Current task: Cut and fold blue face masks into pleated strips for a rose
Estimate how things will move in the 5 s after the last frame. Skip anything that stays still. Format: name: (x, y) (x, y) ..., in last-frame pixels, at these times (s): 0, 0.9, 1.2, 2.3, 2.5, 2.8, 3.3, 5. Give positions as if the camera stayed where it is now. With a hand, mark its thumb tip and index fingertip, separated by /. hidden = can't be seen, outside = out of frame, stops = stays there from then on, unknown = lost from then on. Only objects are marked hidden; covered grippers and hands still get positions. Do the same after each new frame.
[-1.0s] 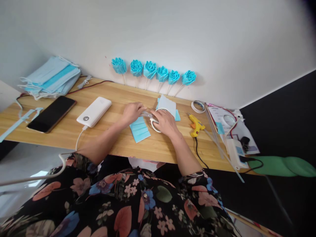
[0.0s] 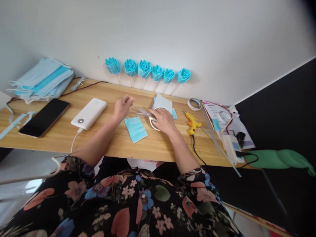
white-handled scissors: (149, 115) (149, 115) (149, 116) (149, 116) (148, 115) (161, 115) (170, 136) (169, 134)
left hand: (132, 99)/(131, 104) (140, 111)/(138, 111) (138, 112)/(137, 112) (137, 110)/(137, 113) (134, 105)/(134, 107) (132, 100)/(132, 103) (140, 103)/(141, 104) unknown
right hand: (152, 119)/(148, 111) (152, 119)/(147, 111) (152, 119)/(147, 111) (152, 119)/(147, 111) (152, 117)/(147, 109) (162, 120)/(159, 111) (173, 140)/(171, 131) (180, 144)/(176, 143)

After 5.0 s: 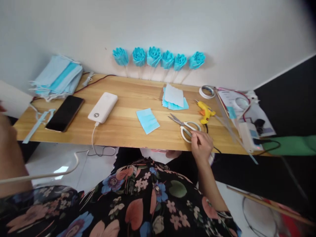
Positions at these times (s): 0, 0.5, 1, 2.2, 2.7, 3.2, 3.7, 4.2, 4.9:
white-handled scissors: (183, 124) (183, 124) (184, 127) (177, 122) stops
pleated blue mask piece: (148, 121) (148, 121) (147, 121) (164, 97) (164, 100) stops
right hand: (194, 134)/(190, 134) (183, 131)/(179, 130) (189, 136)/(188, 128) (173, 94)/(180, 103) (175, 98)/(180, 106) (179, 96)/(179, 104) (177, 97)/(176, 102) (177, 97)/(176, 102) (179, 96)/(179, 103)

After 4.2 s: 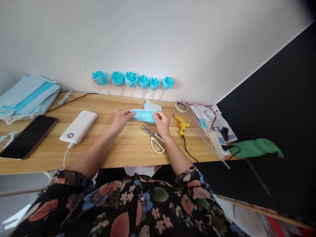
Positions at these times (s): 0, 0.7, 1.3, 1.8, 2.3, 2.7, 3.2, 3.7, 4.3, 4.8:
pleated blue mask piece: (144, 116) (144, 115) (144, 115) (145, 116) (136, 129) (138, 126) (138, 113) (137, 114) (140, 119) (141, 122)
left hand: (138, 112)/(135, 114) (137, 110)/(137, 113) (136, 110)/(136, 113) (137, 110)/(136, 112) (136, 110)/(141, 112) (142, 119)/(141, 120) (134, 108)/(136, 111) (135, 109)/(136, 110) (140, 112)/(140, 115) (142, 115)/(141, 117)
right hand: (153, 113)/(154, 117) (155, 112)/(156, 118) (156, 112)/(156, 118) (157, 111)/(157, 118) (146, 119)/(144, 122) (143, 121)/(143, 112) (141, 121)/(146, 126) (140, 123)/(146, 127) (146, 117)/(148, 122) (147, 117)/(152, 124)

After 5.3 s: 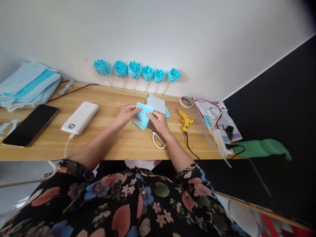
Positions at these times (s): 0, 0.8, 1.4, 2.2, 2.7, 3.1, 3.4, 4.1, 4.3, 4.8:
pleated blue mask piece: (143, 116) (144, 117) (142, 110) (142, 110) (144, 114) (145, 120) (145, 123) (150, 112) stops
left hand: (144, 108)/(143, 111) (147, 112)/(145, 113) (141, 105)/(140, 106) (141, 105)/(141, 107) (144, 108)/(143, 110) (147, 114)/(144, 117) (148, 116)/(144, 120) (143, 109)/(138, 109) stops
right hand: (148, 112)/(154, 120) (151, 110)/(156, 118) (145, 115)/(151, 121) (142, 117)/(151, 122) (149, 112)/(155, 120) (150, 111)/(150, 117) (149, 111)/(149, 116) (163, 105)/(161, 111) stops

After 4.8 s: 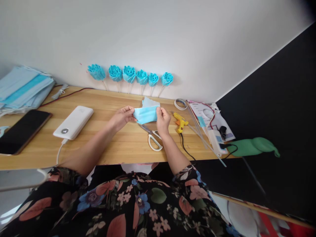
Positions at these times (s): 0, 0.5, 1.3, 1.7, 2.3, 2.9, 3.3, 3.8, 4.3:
pleated blue mask piece: (146, 115) (136, 128) (137, 113) (137, 112) (139, 121) (140, 123) (141, 124) (138, 111) (134, 108)
left hand: (136, 110)/(134, 112) (140, 116)/(140, 118) (134, 107)/(134, 110) (134, 107)/(134, 110) (141, 115)/(139, 114) (142, 119)/(139, 120) (143, 120)/(141, 121) (136, 107)/(136, 108) (133, 104)/(133, 104)
right hand: (158, 107)/(156, 114) (143, 116)/(141, 117) (141, 118)/(143, 121) (138, 121)/(143, 125) (144, 114)/(145, 118) (145, 113)/(145, 118) (144, 115)/(143, 119) (138, 119)/(140, 116) (139, 119)/(142, 120)

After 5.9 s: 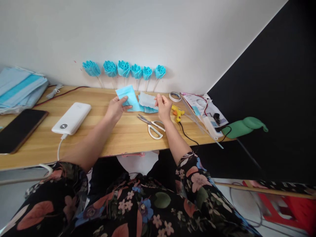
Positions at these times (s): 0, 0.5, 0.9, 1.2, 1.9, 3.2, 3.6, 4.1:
white-handled scissors: (150, 124) (150, 124) (152, 115) (146, 109) (145, 110) (147, 120) stops
pleated blue mask piece: (128, 98) (124, 97) (121, 94) (119, 92) (118, 92) (124, 93) (138, 107) (145, 105)
left hand: (129, 96)/(128, 97) (122, 95)/(121, 95) (119, 93)/(119, 92) (115, 91)/(115, 91) (115, 91)/(113, 91) (124, 92)/(124, 93) (140, 104)/(138, 108) (142, 110)/(137, 114)
right hand: (159, 93)/(155, 101) (152, 129)/(151, 126) (152, 122)/(151, 116) (150, 110)/(140, 111) (153, 109)/(143, 111) (152, 126)/(146, 117) (141, 95)/(140, 101) (154, 92)/(154, 97)

